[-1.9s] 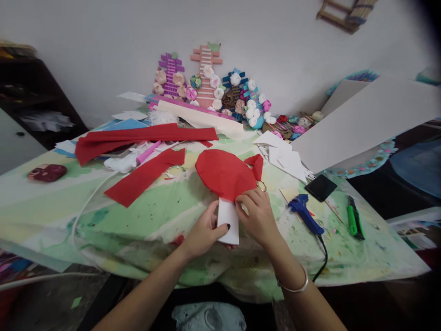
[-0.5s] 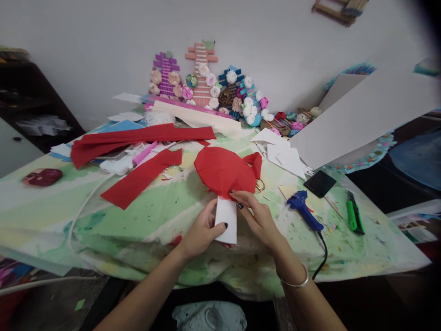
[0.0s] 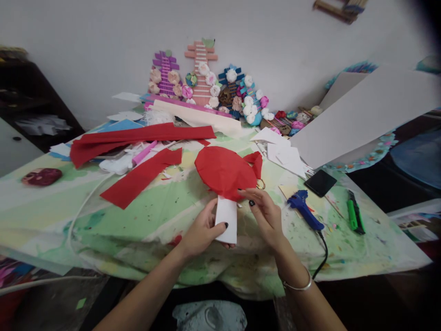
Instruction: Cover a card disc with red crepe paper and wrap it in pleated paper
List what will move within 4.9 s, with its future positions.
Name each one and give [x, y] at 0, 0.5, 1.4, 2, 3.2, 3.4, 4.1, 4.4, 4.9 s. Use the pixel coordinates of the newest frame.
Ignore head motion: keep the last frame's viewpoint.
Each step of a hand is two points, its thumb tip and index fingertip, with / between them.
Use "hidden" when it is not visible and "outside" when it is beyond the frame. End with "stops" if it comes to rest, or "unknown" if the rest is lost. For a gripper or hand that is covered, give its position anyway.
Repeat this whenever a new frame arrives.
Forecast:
red crepe-covered disc with white handle: [225, 173] [225, 171] [224, 171] [224, 170] [226, 165] [228, 162] [235, 160] stops
left hand: [234, 224]/[227, 201] [235, 226]/[227, 201] [233, 226]/[229, 201] [232, 227]/[227, 201] [232, 221]/[224, 195] [233, 221]/[224, 194] [227, 194]/[225, 190] [224, 194]/[220, 193] [222, 192]/[220, 189]
right hand: [252, 204]/[247, 192] [227, 196]/[225, 192] [226, 196]/[223, 201] [226, 196]/[223, 202] [245, 205]/[242, 198] [241, 205]/[238, 204] [236, 213]/[232, 212] [237, 213]/[234, 214] [240, 213]/[236, 213]

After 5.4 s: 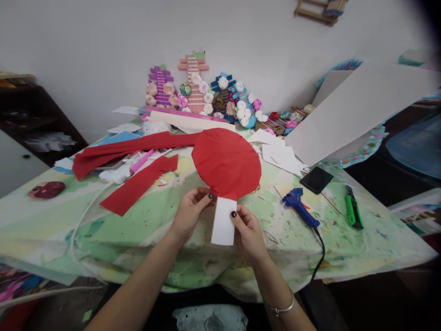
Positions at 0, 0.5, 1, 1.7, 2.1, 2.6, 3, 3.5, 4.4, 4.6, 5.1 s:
red crepe-covered disc with white handle: [227, 163] [227, 159] [226, 162] [210, 145] [223, 182] stops
blue hot glue gun: [298, 204] [298, 204] [298, 204] [298, 204] [298, 204] [298, 204] [296, 202] [284, 208] [254, 224] stops
left hand: [215, 194]/[212, 191] [217, 195]/[213, 191] [217, 195]/[214, 190] [202, 179]/[204, 182] [218, 201]/[216, 206] [216, 220]/[216, 214] [220, 213]/[220, 217] [217, 214]/[218, 219] stops
right hand: [232, 212]/[229, 212] [229, 214]/[227, 215] [229, 214]/[226, 217] [203, 208]/[200, 201] [195, 227]/[193, 218] [300, 228]/[302, 219] [293, 209]/[302, 203] unknown

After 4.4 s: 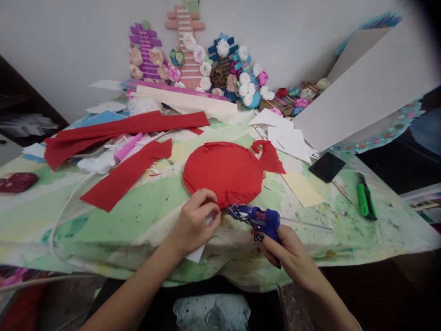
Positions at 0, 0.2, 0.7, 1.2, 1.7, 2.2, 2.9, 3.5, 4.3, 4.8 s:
blue hot glue gun: [262, 221] [262, 221] [263, 221] [268, 224] [283, 226] [295, 231] [305, 233] [305, 233] [298, 235] [316, 232]
left hand: [217, 210]/[221, 215] [217, 210]/[221, 216] [218, 210]/[220, 215] [218, 209]/[220, 214] [216, 206]/[219, 211] [215, 205]/[215, 204] [220, 206]/[225, 203] [220, 206]/[221, 208] [218, 201]/[221, 196] [208, 195]/[217, 191]
right hand: [257, 233]/[261, 246] [257, 234]/[262, 247] [258, 235]/[264, 249] [264, 239]/[265, 250] [276, 241]/[271, 249] [288, 245]/[277, 246] [294, 246]/[283, 244] [295, 248]/[282, 245] [289, 250]/[275, 248] [296, 241]/[285, 232]

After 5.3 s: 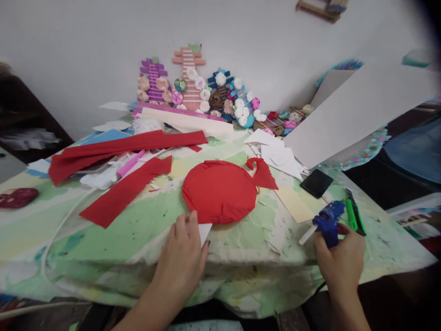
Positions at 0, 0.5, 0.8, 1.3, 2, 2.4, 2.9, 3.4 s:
red crepe-covered disc with white handle: [219, 191] [216, 187] [219, 162] [219, 102] [220, 122] [219, 120] [231, 119] [224, 118]
blue hot glue gun: [329, 221] [313, 216] [316, 221] stops
left hand: [202, 237]/[195, 212] [192, 224]/[190, 200] [195, 201]/[187, 175] [211, 157]/[201, 146] [222, 174]/[215, 162] [223, 174]/[216, 162] [222, 175]/[220, 169] [221, 177]/[220, 169]
right hand: [316, 229]/[333, 224] [315, 221]/[322, 214] [269, 190]/[270, 174] [250, 135]/[255, 127] [223, 155]/[229, 168] [230, 152]/[232, 166] [239, 148]/[238, 150] [239, 147]/[235, 152]

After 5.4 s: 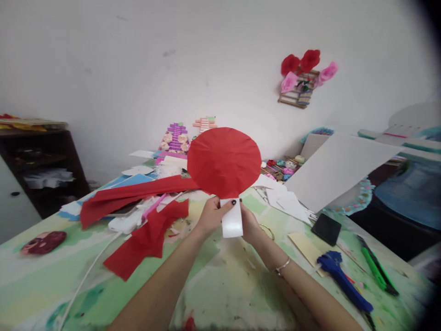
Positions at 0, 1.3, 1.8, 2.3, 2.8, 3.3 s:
red crepe-covered disc with white handle: [224, 162] [304, 179] [256, 166] [232, 164] [252, 168] [268, 176]
left hand: [237, 202]/[228, 209] [175, 171]/[174, 172] [230, 203]/[234, 206] [233, 209]/[232, 212] [240, 212]/[245, 217] [225, 196]/[217, 195]
right hand: [239, 199]/[227, 200] [263, 202]/[268, 196] [237, 216]/[237, 208] [232, 225]/[229, 219] [238, 219]/[237, 214] [246, 210]/[247, 202]

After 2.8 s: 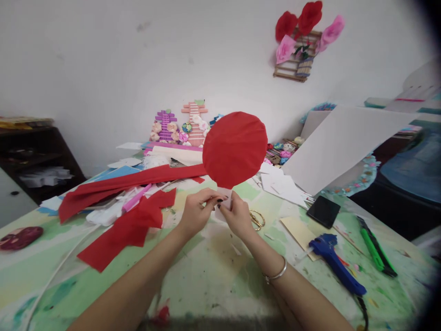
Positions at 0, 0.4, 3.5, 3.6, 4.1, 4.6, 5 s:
red crepe-covered disc with white handle: [235, 149] [257, 157] [230, 216] [237, 211] [239, 205] [240, 200] [224, 240]
left hand: [219, 197]/[225, 202] [197, 181]/[191, 180] unknown
right hand: [222, 205]/[222, 200] [233, 196]/[235, 187] [253, 191]/[250, 183] [252, 190]/[250, 182] unknown

